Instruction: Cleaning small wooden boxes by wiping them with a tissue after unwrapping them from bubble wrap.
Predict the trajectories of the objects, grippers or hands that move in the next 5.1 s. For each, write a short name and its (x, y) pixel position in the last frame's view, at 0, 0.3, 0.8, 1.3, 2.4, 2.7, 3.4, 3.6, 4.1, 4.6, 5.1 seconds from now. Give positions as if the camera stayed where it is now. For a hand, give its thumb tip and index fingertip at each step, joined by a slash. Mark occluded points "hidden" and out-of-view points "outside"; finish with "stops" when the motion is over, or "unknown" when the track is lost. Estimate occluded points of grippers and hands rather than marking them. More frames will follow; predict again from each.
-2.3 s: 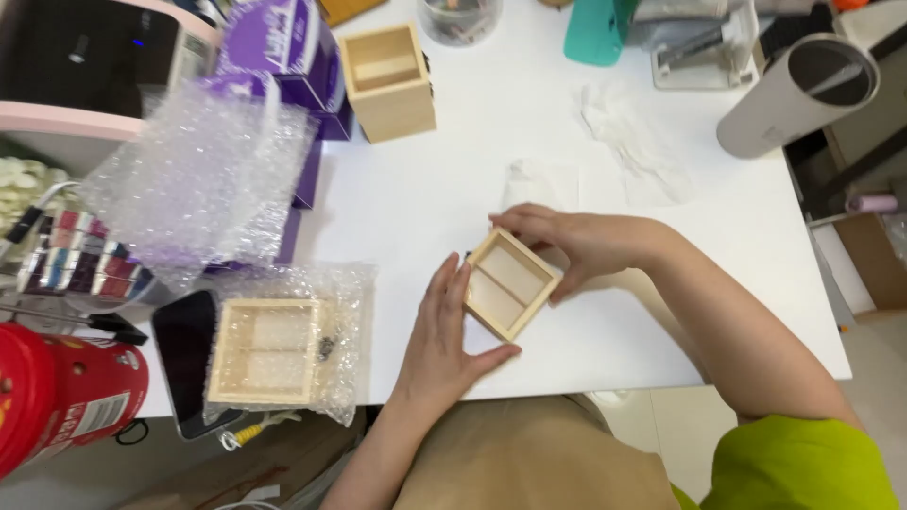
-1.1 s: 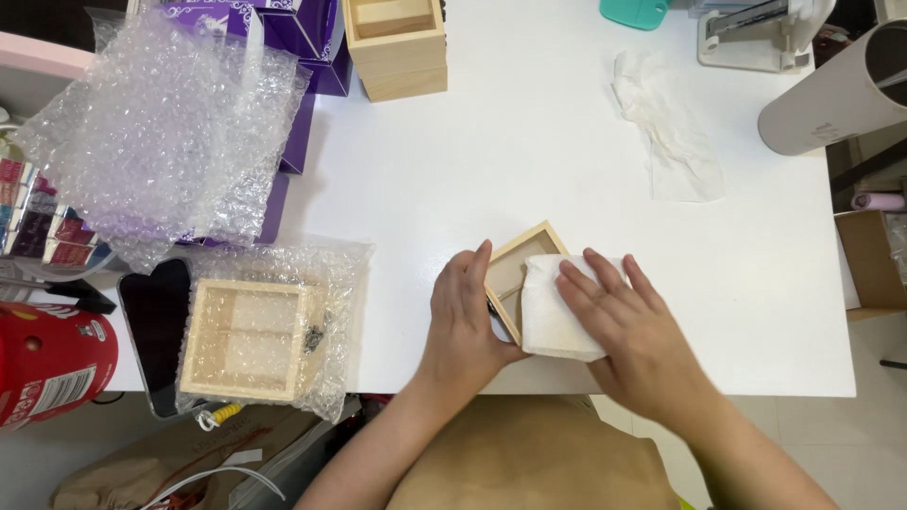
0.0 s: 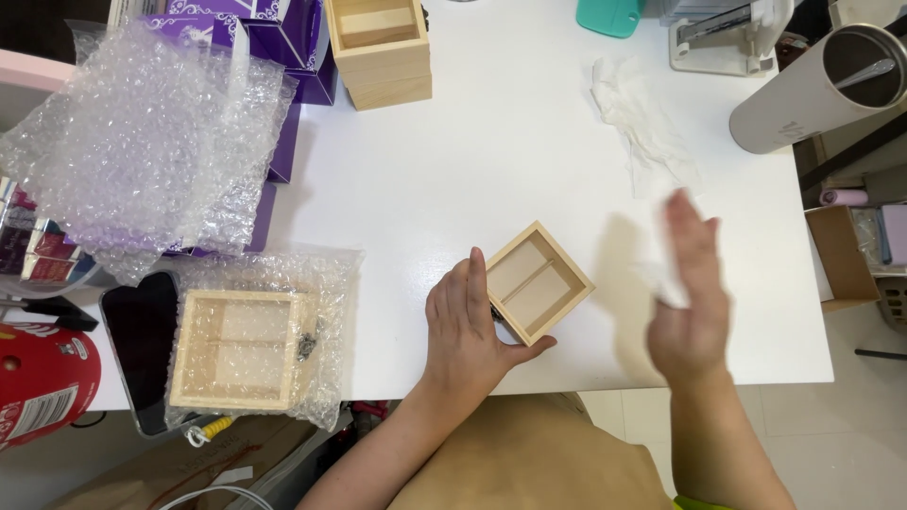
folded white tissue: (663, 280) (538, 274) (510, 290) (547, 264) (568, 256) (512, 289) (536, 284) (521, 288) (535, 306) (527, 303) (553, 352)
left hand: (555, 336)/(473, 247) (556, 334)/(473, 246) (544, 330)/(467, 249) (550, 332)/(467, 246) (547, 329)/(454, 244) (534, 327)/(446, 248) (545, 339)/(451, 239) (543, 340)/(450, 241) (532, 353)/(464, 241) (531, 351)/(462, 237) (512, 330)/(455, 238)
right hand: (683, 262)/(667, 212) (557, 304)/(542, 252) (518, 327)/(488, 280) (575, 285)/(533, 252) (584, 271)/(564, 264) (514, 306)/(510, 292) (555, 284)/(532, 286) (535, 297)/(528, 301) (552, 306)/(544, 312) (534, 310)/(534, 303) (562, 372)/(523, 337)

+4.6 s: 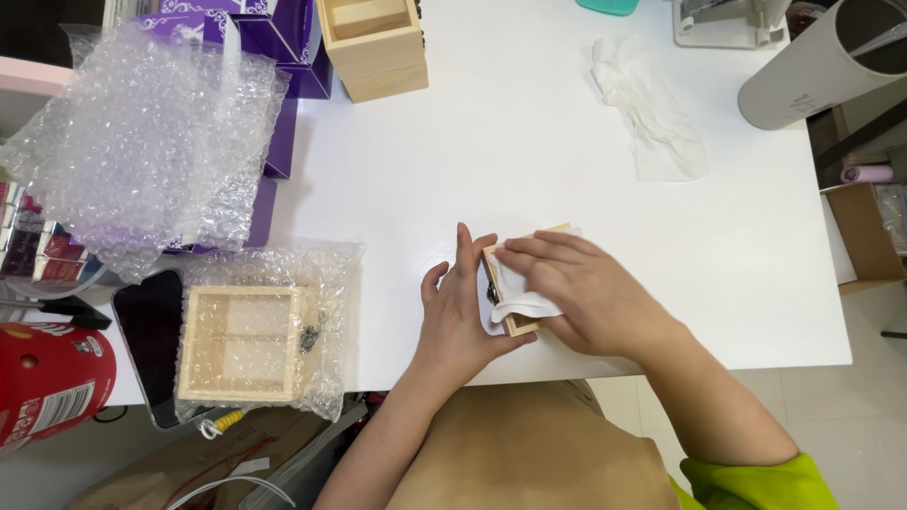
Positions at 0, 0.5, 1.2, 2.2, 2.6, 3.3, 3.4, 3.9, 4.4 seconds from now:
small wooden box with clear lid: (540, 279) (531, 272) (533, 271) (532, 270) (523, 265) (524, 268) (527, 267) (527, 270) (532, 273)
folded white tissue: (522, 290) (546, 341) (662, 291) (667, 283) (569, 281) (648, 200) (639, 214) (532, 258) (568, 242)
left hand: (532, 340)/(459, 227) (513, 319)/(451, 229) (518, 312)/(464, 242) (524, 315)/(459, 239) (536, 316)/(450, 235) (533, 319)/(452, 235) (534, 318)/(453, 234) (538, 322)/(462, 236) (541, 325)/(466, 238)
right hand: (531, 298)/(532, 291) (561, 360)/(521, 326) (691, 296)/(666, 288) (695, 306)/(668, 272) (569, 299)/(557, 284) (671, 212)/(663, 175) (634, 217)/(623, 194) (544, 277)/(547, 273) (599, 253)/(564, 227)

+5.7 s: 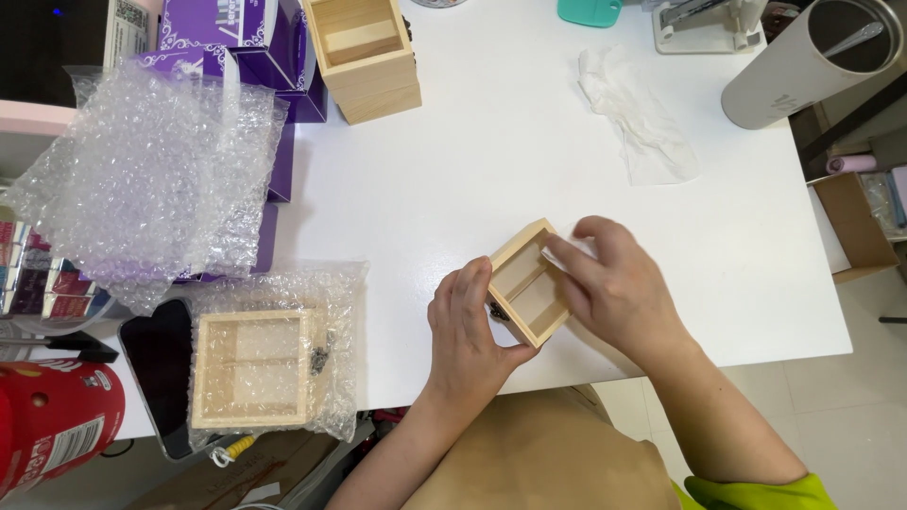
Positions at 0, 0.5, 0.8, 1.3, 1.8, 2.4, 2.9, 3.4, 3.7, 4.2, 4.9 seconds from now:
small wooden box with clear lid: (537, 283) (541, 284) (538, 281) (547, 270) (557, 277) (557, 278) (563, 271) (524, 221) (534, 228) (538, 282) (514, 324)
folded white tissue: (564, 252) (565, 232) (629, 237) (641, 323) (631, 285) (633, 289) (634, 292) (600, 248) (593, 232) (653, 312) (678, 245)
left hand: (544, 332)/(485, 260) (536, 330)/(487, 259) (533, 330)/(478, 245) (573, 358)/(477, 249) (555, 343)/(494, 234) (573, 343)/(500, 245) (545, 291)/(492, 276) (520, 259)/(482, 301) (528, 265)/(480, 281) (417, 349)/(439, 198) (405, 259)/(530, 233)
right hand: (565, 265)/(549, 239) (554, 232)/(558, 222) (628, 218)/(605, 193) (588, 335)/(590, 287) (616, 322)/(618, 257) (611, 304)/(599, 249) (598, 307)/(613, 247) (569, 316)/(583, 175) (558, 287)/(553, 165) (569, 368)/(684, 205) (685, 230)/(715, 229)

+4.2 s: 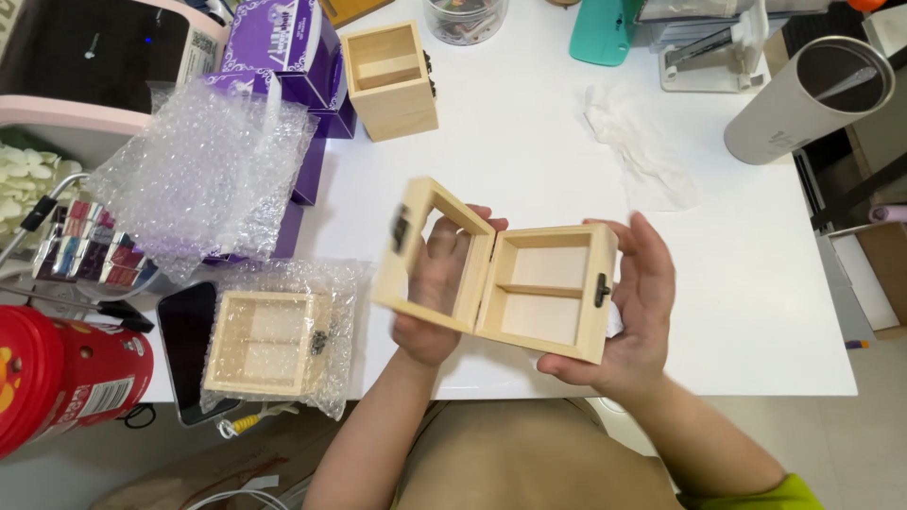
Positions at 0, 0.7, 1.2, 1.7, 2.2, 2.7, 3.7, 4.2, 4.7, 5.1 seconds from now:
small wooden box with clear lid: (510, 279) (490, 319) (510, 323) (519, 335) (519, 339) (519, 342) (511, 346) (516, 343) (508, 326) (521, 334)
folded white tissue: (614, 315) (647, 258) (523, 253) (494, 285) (492, 294) (499, 299) (513, 305) (501, 355) (561, 324) (566, 269)
left hand: (396, 328)/(431, 201) (397, 252)/(510, 238) (423, 243)/(531, 253) (448, 245)/(523, 236) (453, 248)/(526, 243) (455, 247)/(534, 246) (461, 251)/(542, 260) (454, 259)/(538, 271) (437, 268)/(522, 252) (458, 261)/(533, 259)
right hand: (536, 363)/(644, 218) (655, 245)/(680, 244) (530, 251)/(526, 240) (500, 292)/(514, 273) (502, 280)/(498, 279) (517, 270)/(524, 294) (538, 276)/(548, 301) (490, 357)/(510, 340) (539, 345)/(558, 306) (554, 262)/(553, 263)

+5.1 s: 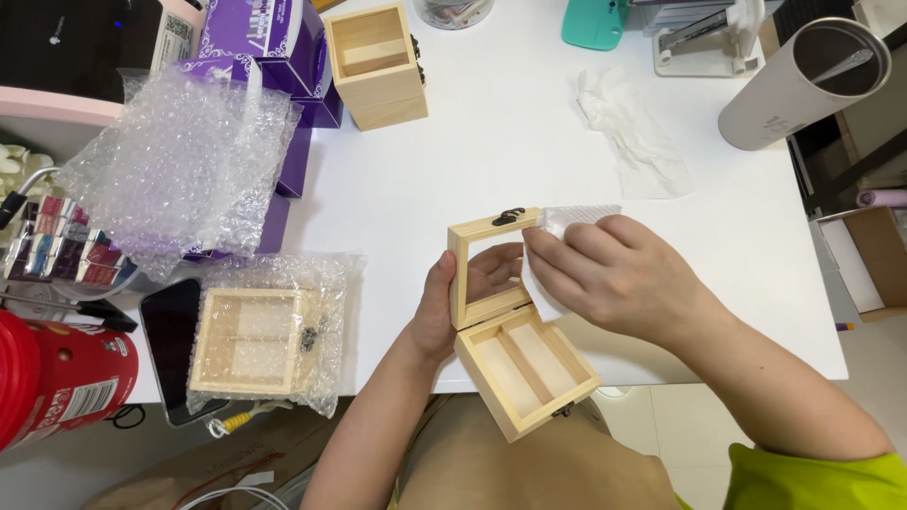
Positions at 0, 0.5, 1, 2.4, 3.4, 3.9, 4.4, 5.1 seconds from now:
small wooden box with clear lid: (514, 326) (517, 325) (506, 315) (507, 308) (525, 296) (521, 299) (520, 301) (528, 298)
folded white tissue: (560, 259) (535, 310) (608, 275) (576, 289) (540, 291) (533, 294) (545, 321) (558, 301)
left hand: (449, 252)/(525, 250) (462, 258)/(533, 245) (422, 260)/(520, 236) (436, 307)/(512, 246) (571, 365)/(431, 256) (567, 364)/(430, 249) (568, 373)/(426, 263) (566, 372)/(504, 256)
right hand: (547, 253)/(546, 253) (543, 320)/(528, 308) (605, 275)/(578, 248) (571, 283)/(560, 267) (538, 285)/(538, 249) (531, 299)/(527, 253) (565, 327)/(542, 300) (597, 287)/(544, 269)

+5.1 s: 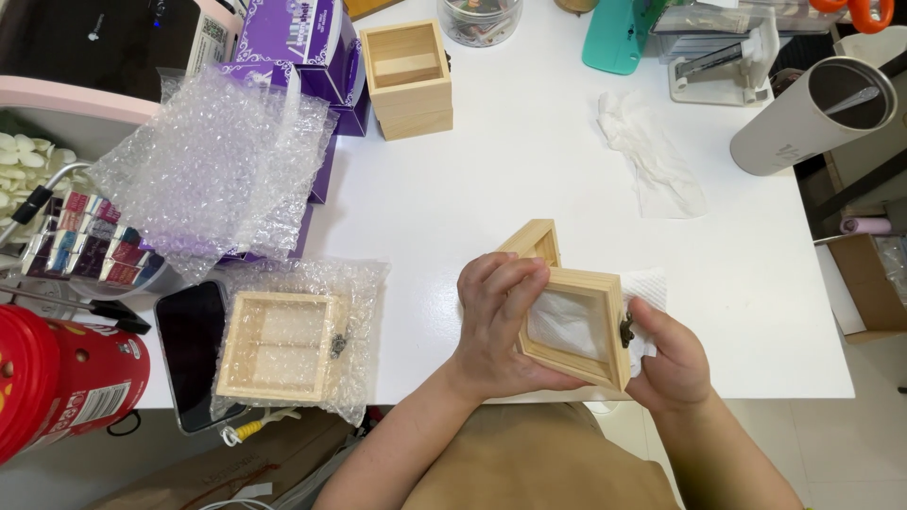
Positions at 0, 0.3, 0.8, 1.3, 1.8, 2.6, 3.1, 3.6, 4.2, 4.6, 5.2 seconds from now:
small wooden box with clear lid: (567, 312) (571, 313) (561, 316) (514, 327) (542, 335) (540, 334) (532, 335) (569, 309) (582, 308) (587, 315) (598, 336)
folded white tissue: (588, 316) (596, 316) (645, 296) (681, 263) (541, 295) (541, 315) (583, 296) (624, 252) (649, 229) (649, 240) (623, 238)
left hand: (600, 386)/(548, 270) (601, 383)/(553, 271) (592, 397)/(527, 265) (394, 326)/(505, 231) (478, 314)/(539, 258) (495, 326)/(555, 265) (462, 336)/(511, 257) (568, 389)/(530, 240) (599, 370)/(587, 249) (590, 363)/(579, 249) (599, 405)/(574, 261)
right hand: (627, 303)/(574, 284) (633, 291)/(597, 267) (674, 282)/(668, 237) (707, 251)/(672, 227) (562, 319)/(561, 299) (529, 353)/(568, 326) (596, 305)/(596, 274) (669, 250)/(618, 226) (693, 244)/(624, 220) (648, 239)/(598, 239) (631, 242)/(561, 246)

